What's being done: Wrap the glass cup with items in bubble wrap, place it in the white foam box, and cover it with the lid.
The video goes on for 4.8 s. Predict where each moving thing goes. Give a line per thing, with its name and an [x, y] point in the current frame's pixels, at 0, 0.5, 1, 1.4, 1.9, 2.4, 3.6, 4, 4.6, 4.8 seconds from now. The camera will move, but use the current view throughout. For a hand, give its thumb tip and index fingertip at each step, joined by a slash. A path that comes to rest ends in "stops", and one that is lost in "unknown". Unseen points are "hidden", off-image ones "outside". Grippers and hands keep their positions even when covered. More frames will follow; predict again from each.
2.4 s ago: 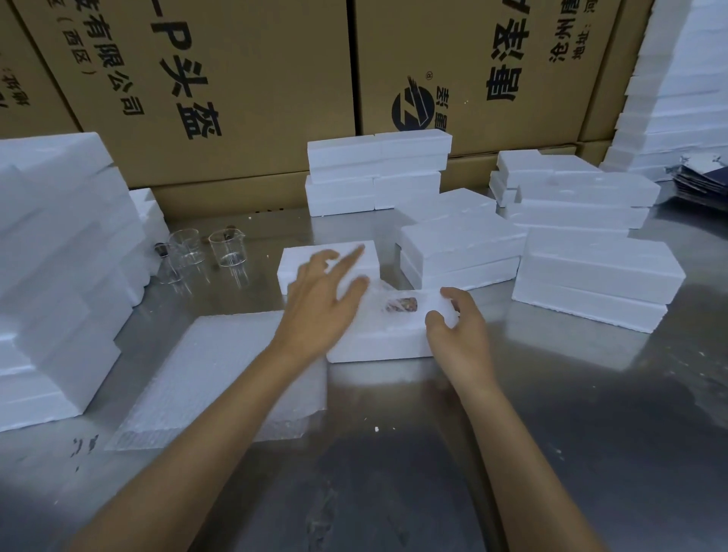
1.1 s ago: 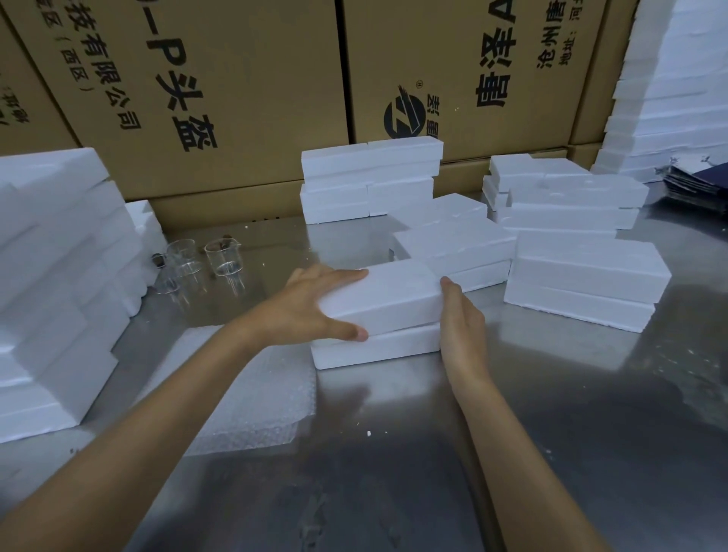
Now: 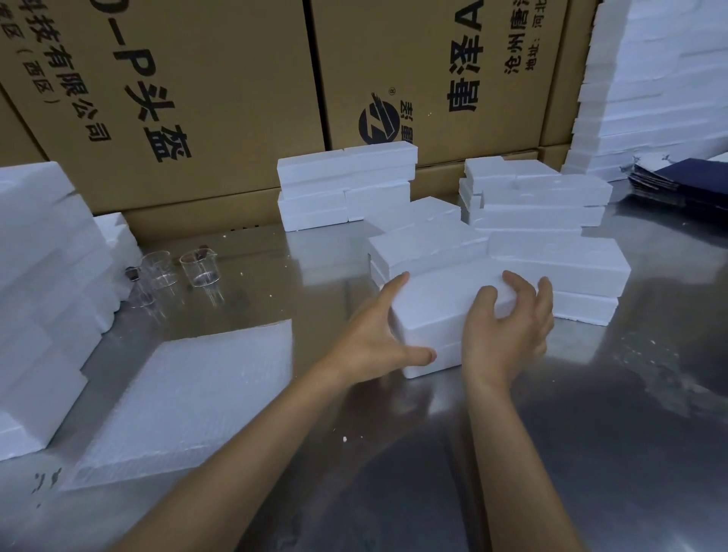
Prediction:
white foam box base: [446, 356] [435, 335] [457, 327] stops
white foam lid: [314, 166] [314, 166] [314, 166] [314, 166] [307, 163] [309, 165] [282, 245] [296, 300] [300, 280] [295, 289]
white foam box base: [315, 188] [315, 188] [315, 188] [315, 188] [314, 184] [315, 186] [292, 284] [301, 340] [331, 342] [331, 342]
left hand: [436, 356]/[407, 272] [416, 332]/[400, 261] [372, 334]/[364, 271] [281, 258]/[272, 232] [292, 183]/[284, 176] [295, 187]/[278, 178] [228, 284]/[231, 261] [235, 319]/[229, 310] [246, 287]/[253, 296] [222, 303]/[229, 296]
right hand: [495, 292]/[503, 275] [465, 283]/[487, 267] [351, 314]/[352, 280] [318, 240]/[325, 215] [346, 180]/[350, 178] [340, 182]/[350, 178] [326, 262]/[331, 240] [317, 340]/[327, 320] [324, 271]/[339, 268] [284, 255]/[289, 224]

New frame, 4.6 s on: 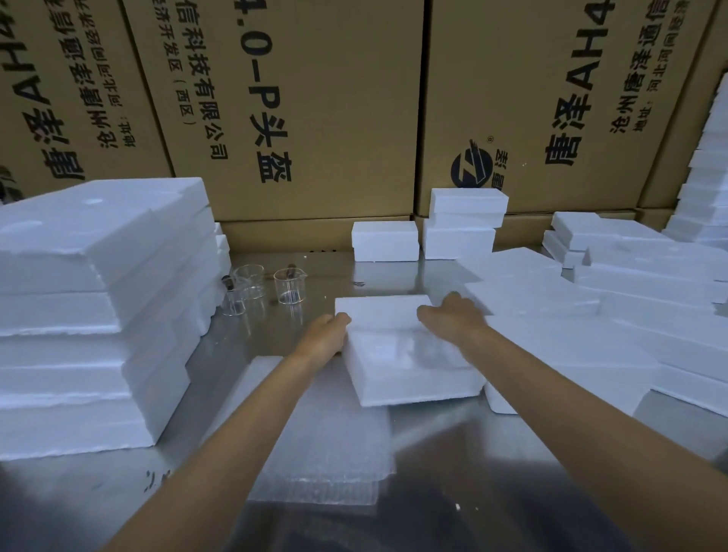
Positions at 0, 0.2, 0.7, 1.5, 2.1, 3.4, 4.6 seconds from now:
glass cup with wooden handle: [290, 286] [290, 286] [290, 286] [303, 285] [325, 266] [333, 358] [373, 320]
bubble wrap sheet: [318, 430] [318, 430] [318, 430] [318, 430] [299, 425] [253, 339] [365, 299]
left hand: [345, 315]/[350, 325] [320, 327]/[324, 321] [300, 345]/[303, 343] [301, 344]/[302, 346] [340, 366]/[330, 370] [251, 307]/[261, 300] [354, 362]/[368, 358]
right hand: [426, 312]/[437, 310] [389, 290]/[393, 259] [295, 261]/[291, 261] [330, 291]/[320, 292] [345, 284]/[342, 279] [362, 370]/[355, 354] [395, 358]/[398, 360]

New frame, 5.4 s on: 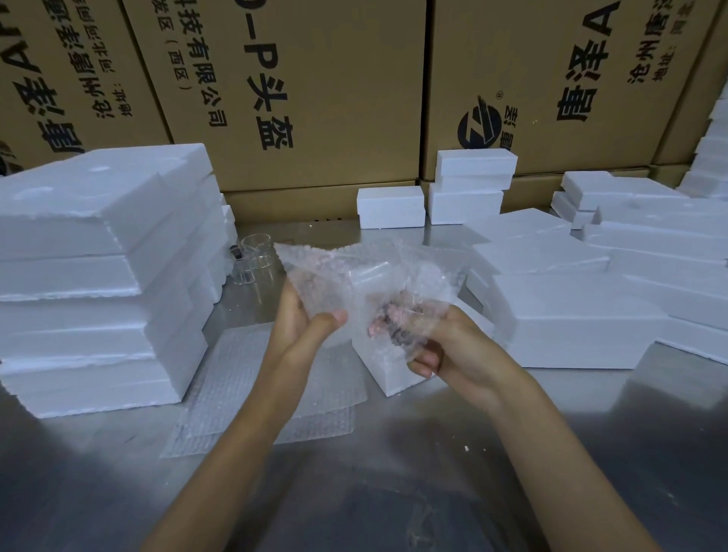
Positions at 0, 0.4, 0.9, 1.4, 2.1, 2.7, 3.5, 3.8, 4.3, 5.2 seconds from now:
white foam box base: [404, 362] [404, 362] [404, 362] [404, 362] [404, 362] [404, 362] [404, 362] [404, 362] [404, 362] [416, 340]
glass cup with wooden handle: [370, 285] [345, 293] [342, 307] [329, 311] [349, 331] [376, 324] [395, 364] [383, 377] [384, 378] [399, 311]
bubble wrap sheet: [370, 290] [360, 297] [359, 320] [344, 325] [364, 336] [391, 297] [401, 349] [383, 374] [384, 377] [402, 309]
left hand: [343, 310]/[329, 263] [364, 307]/[347, 277] [370, 319]/[365, 295] [351, 304]/[358, 288] [358, 307]/[363, 295] [369, 315]/[349, 294] [405, 365]/[387, 330] [385, 354]/[395, 342] [383, 373]/[393, 362] [403, 321]/[395, 287]
right hand: [388, 316]/[376, 320] [371, 325]/[360, 314] [373, 360]/[376, 365] [384, 283]/[361, 296] [384, 285]/[383, 291] [397, 292]/[400, 305] [428, 352]/[421, 333] [415, 382]/[409, 383] [421, 392]/[400, 394] [458, 359]/[441, 329]

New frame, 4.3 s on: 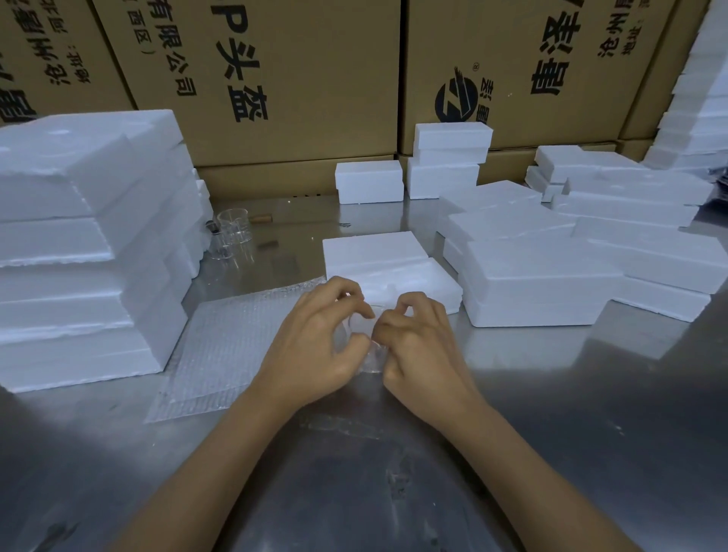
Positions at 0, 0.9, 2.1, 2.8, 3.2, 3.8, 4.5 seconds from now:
white foam lid: [374, 250] [374, 250] [373, 221] [388, 272] [383, 272] [397, 246] [387, 234]
white foam box base: [400, 287] [399, 304] [393, 309] [390, 321] [380, 317] [382, 285] [396, 268]
glass cup with wooden handle: [364, 339] [377, 277] [379, 283] hidden hidden hidden hidden
bubble wrap sheet: [364, 338] [381, 275] [379, 281] hidden hidden hidden hidden
left hand: [362, 332]/[372, 323] [382, 286]/[373, 254] [325, 248]/[323, 227] [350, 266]/[346, 258] [345, 264]/[342, 254] [321, 260]/[322, 254] [311, 218]/[312, 212]
right hand: [399, 350]/[379, 354] [434, 321]/[418, 294] [427, 214]/[421, 215] [434, 257]/[448, 254] [415, 259]/[424, 256] [388, 278]/[382, 238] [390, 183]/[389, 181]

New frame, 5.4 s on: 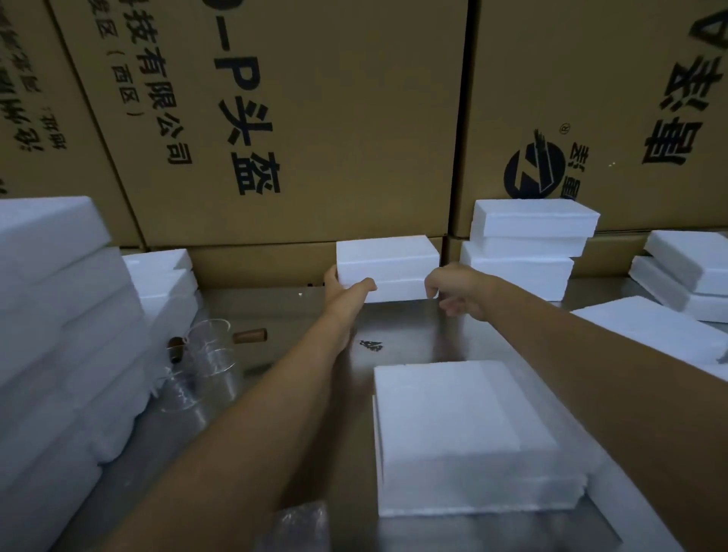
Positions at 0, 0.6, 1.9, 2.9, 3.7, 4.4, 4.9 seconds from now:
white foam lid: [387, 257] [542, 483] [491, 448] stops
white foam box base: [392, 289] [487, 523] outside stops
glass cup with wooden handle: [212, 346] [212, 346] [212, 346] [221, 357] outside outside hidden
bubble wrap sheet: [298, 528] [298, 528] [298, 528] [298, 528] outside [238, 538] [524, 527]
left hand: [372, 284]/[349, 266] [372, 516]/[309, 443] [251, 459]/[264, 439] [276, 466]/[275, 436] outside outside unknown
right hand: [429, 295]/[430, 288] outside [416, 427]/[381, 347] [224, 377]/[243, 367] outside outside unknown

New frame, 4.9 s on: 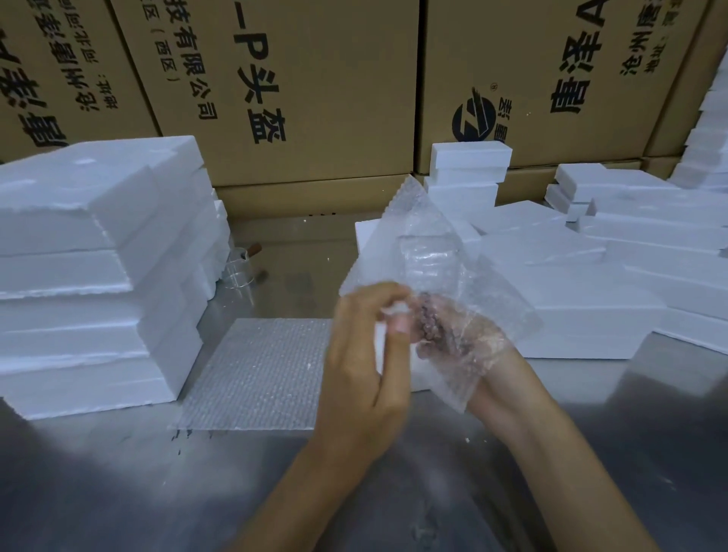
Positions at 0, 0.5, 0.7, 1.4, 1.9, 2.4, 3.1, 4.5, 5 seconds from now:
white foam box base: [419, 364] [419, 364] [419, 364] [419, 364] [419, 364] [419, 364] [419, 364] [419, 364] [430, 349]
glass cup with wooden handle: [429, 264] [387, 286] [384, 291] [359, 301] [414, 356] [407, 371] [414, 378] [390, 300] [398, 316]
bubble wrap sheet: [432, 285] [437, 322] [433, 333] [398, 267] [425, 328] [407, 346] [417, 374] [394, 299] [401, 314]
left hand: [397, 308]/[408, 281] [346, 274]/[355, 246] [360, 279]/[380, 268] [336, 272]/[356, 255] [435, 382]/[408, 320] [428, 388]/[428, 343] [396, 363]/[390, 387] [404, 323]/[390, 309] [398, 320]/[381, 297]
right hand: [431, 321]/[421, 324] [411, 347]/[397, 340] [399, 353]/[389, 352] [392, 320]/[392, 296] [437, 322]/[442, 331] [424, 346]/[445, 349] [443, 330]/[426, 360] [470, 295]/[432, 317] [474, 289]/[449, 297]

